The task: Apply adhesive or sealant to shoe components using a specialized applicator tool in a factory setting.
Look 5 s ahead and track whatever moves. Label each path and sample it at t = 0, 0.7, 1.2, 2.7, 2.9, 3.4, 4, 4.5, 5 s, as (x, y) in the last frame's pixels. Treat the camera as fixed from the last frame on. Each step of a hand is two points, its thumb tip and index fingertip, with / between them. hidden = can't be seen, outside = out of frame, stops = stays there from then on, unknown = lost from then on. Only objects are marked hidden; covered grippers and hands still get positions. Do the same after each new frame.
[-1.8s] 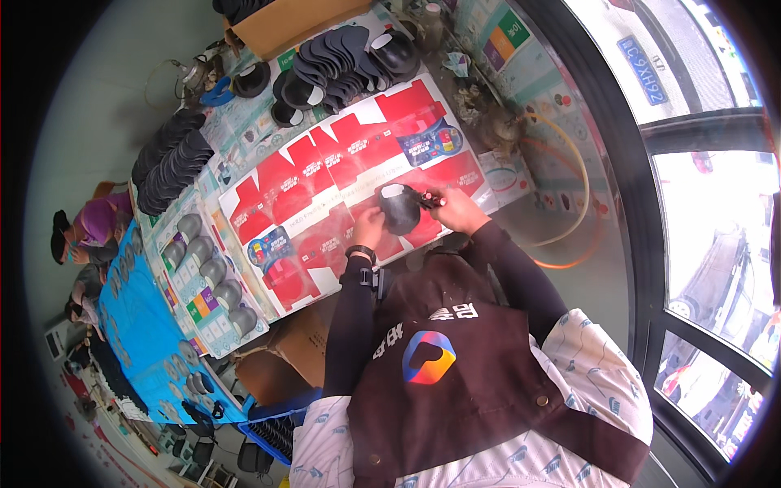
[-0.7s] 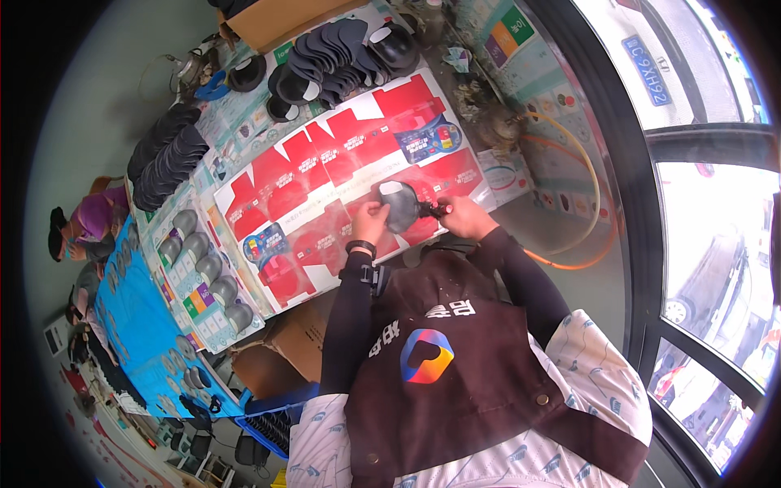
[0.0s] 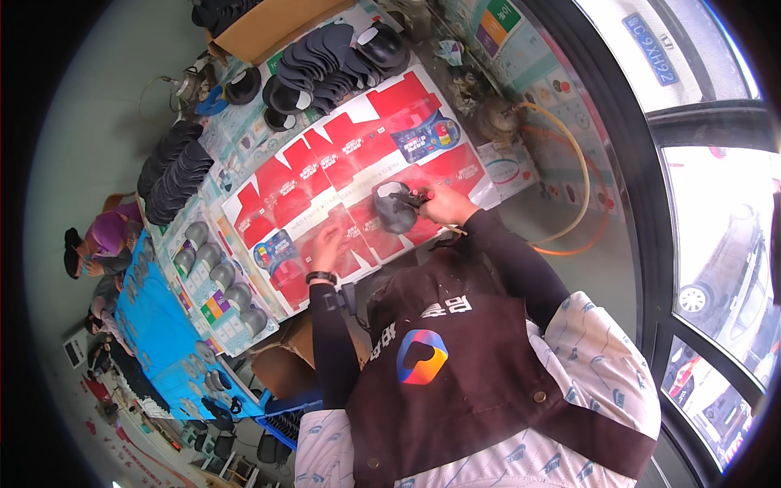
black spray gun with hoses: (416, 199) (431, 208) (477, 183) (405, 213) (430, 240) (445, 227) (419, 206) (372, 226) (356, 230)
black toe cap with white patch: (394, 207) (394, 207) (395, 203) (194, 279) stops
black toe cap with white patch: hidden hidden hidden (284, 105) (288, 100) (283, 195) (337, 237) (349, 238) (347, 239)
left hand: (340, 229)/(339, 225) (364, 209)/(364, 210) (386, 203)/(378, 206) (265, 141)/(256, 140) (300, 112)/(287, 118) (293, 181)/(292, 175) (340, 241)/(331, 248) (349, 243)/(340, 240) (346, 242)/(341, 236)
right hand: (421, 210)/(416, 202) (440, 212)/(428, 204) (480, 199)/(476, 188) (411, 236)/(404, 217) (433, 264)/(427, 243) (449, 242)/(443, 232) (434, 220)/(417, 206) (379, 231)/(376, 226) (363, 231)/(361, 225)

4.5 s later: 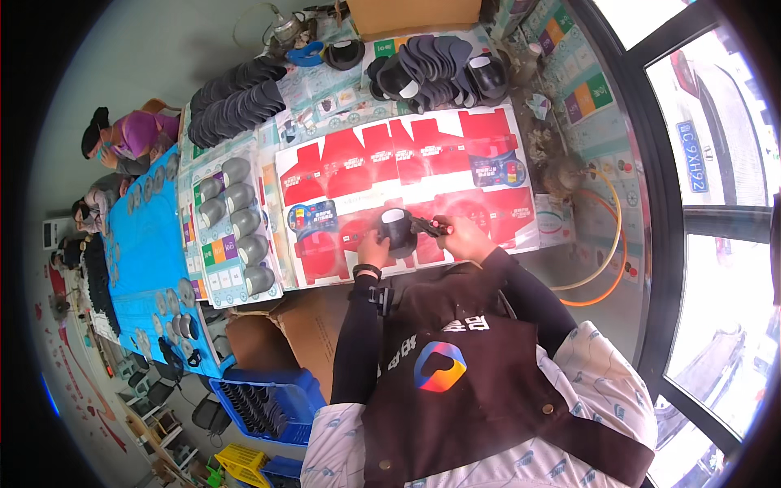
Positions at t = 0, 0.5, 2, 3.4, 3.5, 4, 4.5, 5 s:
black spray gun with hoses: (432, 227) (415, 225) (431, 228) (414, 229) (415, 226) (414, 218) (416, 226) (458, 211)
left hand: (387, 239)/(378, 234) (386, 237)/(381, 230) (384, 234)/(383, 231) (378, 237)/(370, 233) (380, 234)/(373, 232) (344, 244)/(345, 244) (354, 239)/(354, 239) (394, 225)/(391, 224)
right hand: (439, 233)/(434, 228) (422, 228)/(420, 223) (429, 238)/(428, 231) (419, 248)/(413, 232) (420, 239)/(415, 229) (415, 229)/(411, 223) (419, 237)/(419, 233) (459, 225)/(458, 208)

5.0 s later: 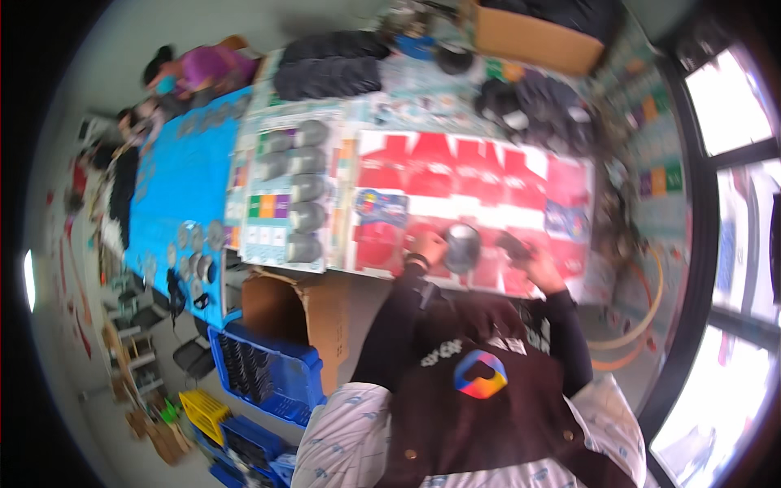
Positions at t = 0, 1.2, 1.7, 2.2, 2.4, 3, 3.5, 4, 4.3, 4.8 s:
black spray gun with hoses: (515, 249) (507, 238) (516, 265) (535, 320) (543, 308) (517, 261) (478, 257) (433, 242) (438, 243) (450, 239)
black toe cap with white patch: (460, 248) (273, 206) (261, 205) stops
black toe cap with white patch: (508, 107) (508, 107) (508, 107) (493, 96) (488, 108) (426, 273) (423, 242) stops
left hand: (446, 245)/(442, 243) (285, 222)/(280, 226) (418, 136)/(412, 123) (505, 104)/(508, 100) (470, 105)/(463, 95) (413, 274)/(405, 268) (414, 239)/(409, 234) (408, 233)/(404, 232) (405, 235)/(403, 233) (413, 233)/(411, 231)
right hand: (513, 263)/(515, 247) (507, 256)/(501, 241) (511, 283)/(514, 262) (528, 338)/(530, 321) (541, 328)/(541, 311) (515, 275)/(512, 259) (475, 271)/(477, 252) (437, 247)/(439, 244) (440, 245)/(440, 241) (452, 241)/(450, 238)

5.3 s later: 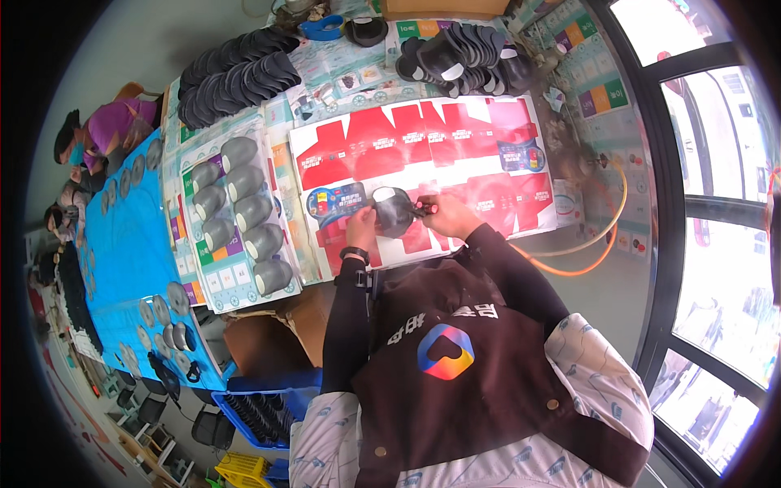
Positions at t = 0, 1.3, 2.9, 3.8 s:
black spray gun with hoses: (422, 209) (430, 221) (415, 221) (475, 191)
black toe cap with white patch: (392, 211) (394, 211) (390, 212) (259, 237)
left hand: (370, 210)/(370, 208) (385, 211)/(376, 208) (347, 215)/(347, 215) (254, 243)/(247, 242)
right hand: (423, 211)/(420, 209) (441, 224)/(435, 222) (417, 226)/(410, 220) (487, 208)/(474, 194)

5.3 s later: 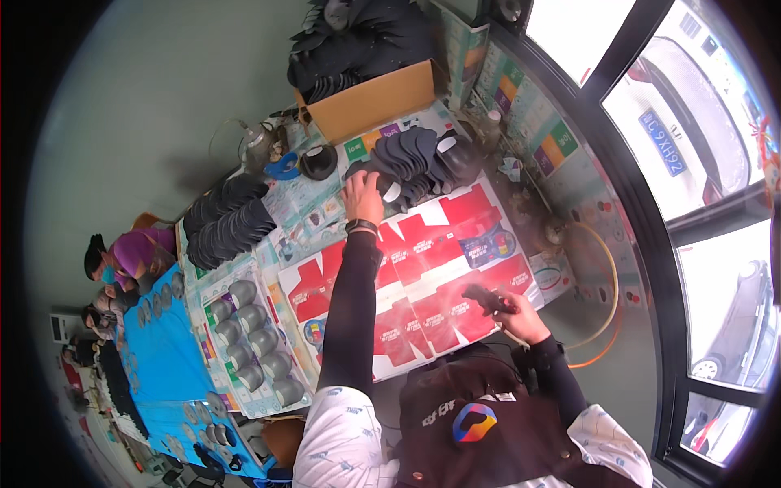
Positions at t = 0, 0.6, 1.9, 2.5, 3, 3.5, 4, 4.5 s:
black spray gun with hoses: (489, 300) (506, 291) (402, 318) (410, 309) (412, 317) (413, 324) (418, 317) (419, 324)
black toe cap with white patch: (382, 185) (381, 176) (388, 318) stops
left hand: (377, 195)/(377, 176) (389, 180)/(392, 173) (382, 319)/(373, 312) (380, 317)/(378, 313) (380, 317)/(377, 313) (375, 317)/(373, 312) (377, 317)/(374, 312) (384, 313)/(376, 311)
right hand: (494, 317)/(487, 292) (514, 306)/(506, 297) (410, 322)/(407, 316) (414, 313)/(411, 307) (415, 319)/(416, 314) (414, 329)/(413, 323) (422, 321)/(419, 318) (428, 326)/(425, 319)

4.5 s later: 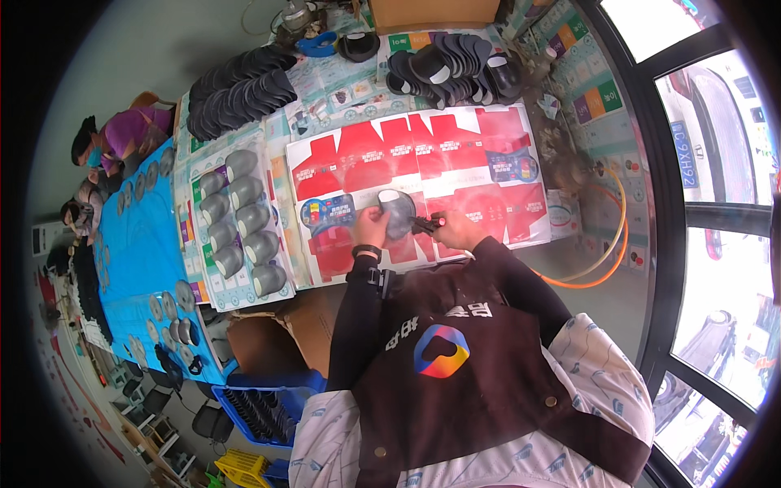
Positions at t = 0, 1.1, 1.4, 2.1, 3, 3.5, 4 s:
black spray gun with hoses: (427, 224) (455, 192) (455, 199) (485, 188) (407, 212) (491, 205) (529, 209)
black toe cap with white patch: (395, 213) (397, 214) (397, 214) (396, 212) (235, 306) (236, 294) (236, 294)
left hand: (385, 212)/(376, 210) (332, 234)/(332, 233) (334, 235)/(332, 235) (384, 219)/(377, 221) (241, 319)/(236, 318) (252, 313)/(253, 315) (277, 368)/(280, 362)
right hand: (436, 228)/(434, 221) (424, 215)/(414, 210) (423, 221)/(413, 214) (473, 209)/(466, 196) (459, 210)/(448, 199) (505, 213)/(508, 202) (534, 209)/(543, 197)

